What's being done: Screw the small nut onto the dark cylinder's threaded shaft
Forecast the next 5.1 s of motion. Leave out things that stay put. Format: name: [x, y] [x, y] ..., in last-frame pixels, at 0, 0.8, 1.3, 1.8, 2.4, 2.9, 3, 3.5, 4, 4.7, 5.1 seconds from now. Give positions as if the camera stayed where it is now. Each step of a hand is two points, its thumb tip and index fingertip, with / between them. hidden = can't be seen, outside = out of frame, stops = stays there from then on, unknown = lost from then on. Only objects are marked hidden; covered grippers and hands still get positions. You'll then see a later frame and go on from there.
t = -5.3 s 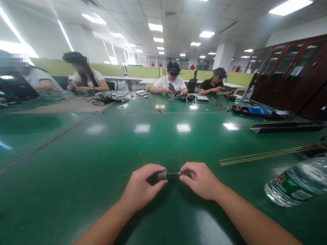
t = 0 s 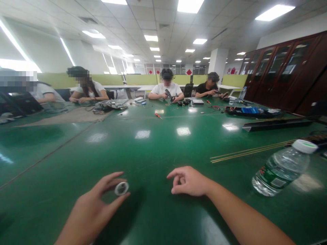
dark cylinder with threaded shaft: [121, 189] [164, 181] stops
left hand: [135, 190]/[132, 173] [166, 184]/[166, 177] [168, 187]/[168, 179] [169, 188]/[168, 180] [168, 187]/[169, 180] stops
right hand: [172, 195]/[167, 180] [175, 188]/[171, 178] [177, 186]/[173, 180] [176, 187]/[174, 185] stops

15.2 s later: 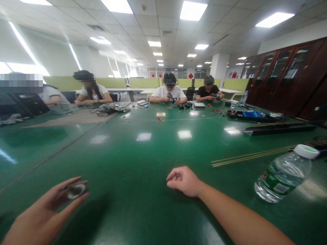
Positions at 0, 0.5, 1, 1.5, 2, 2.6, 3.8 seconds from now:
dark cylinder with threaded shaft: hidden [162, 170] [164, 173] [164, 176] [165, 177] [166, 180] [164, 180]
small nut: hidden [175, 166] [170, 172] [169, 175] [171, 176] [171, 179] [170, 179]
right hand: [166, 187]/[167, 183] [175, 170]/[174, 157] [173, 179]/[169, 170] [173, 180]/[171, 173] [172, 182]/[171, 178] [173, 183]/[173, 182] [174, 183]/[174, 182]

